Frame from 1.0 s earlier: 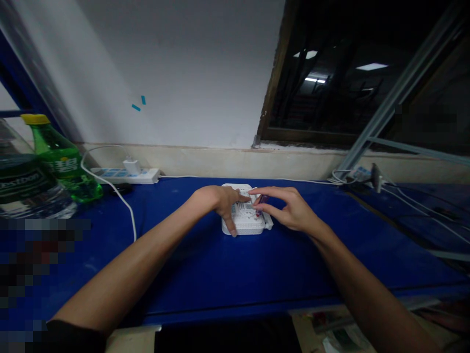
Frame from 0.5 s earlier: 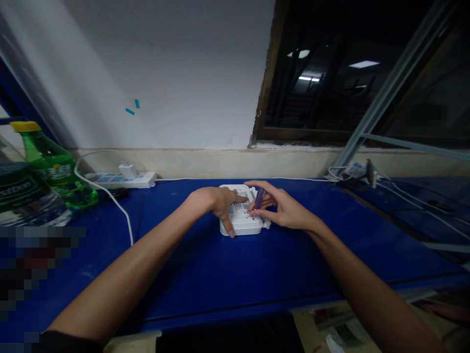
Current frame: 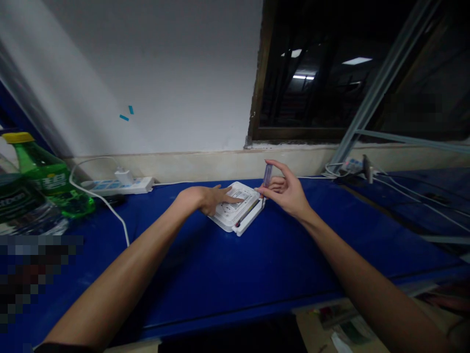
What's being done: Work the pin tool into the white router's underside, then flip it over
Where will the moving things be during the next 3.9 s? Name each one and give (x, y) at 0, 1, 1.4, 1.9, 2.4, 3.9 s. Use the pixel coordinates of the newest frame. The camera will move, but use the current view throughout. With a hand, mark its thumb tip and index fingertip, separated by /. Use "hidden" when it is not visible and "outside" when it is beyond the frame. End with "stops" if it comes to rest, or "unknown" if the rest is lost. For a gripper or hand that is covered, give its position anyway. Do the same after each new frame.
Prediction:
white router: (238, 207) (236, 193) (227, 200) (241, 229) (237, 223) (231, 206)
small screwdriver-like pin tool with purple handle: (266, 181) (273, 177) (269, 178) (268, 182) (267, 191) (264, 197)
right hand: (259, 191)/(266, 161) (264, 180)/(275, 158) (263, 180)/(271, 158) (261, 184)/(267, 162) (263, 193)/(261, 178) (263, 201)/(258, 197)

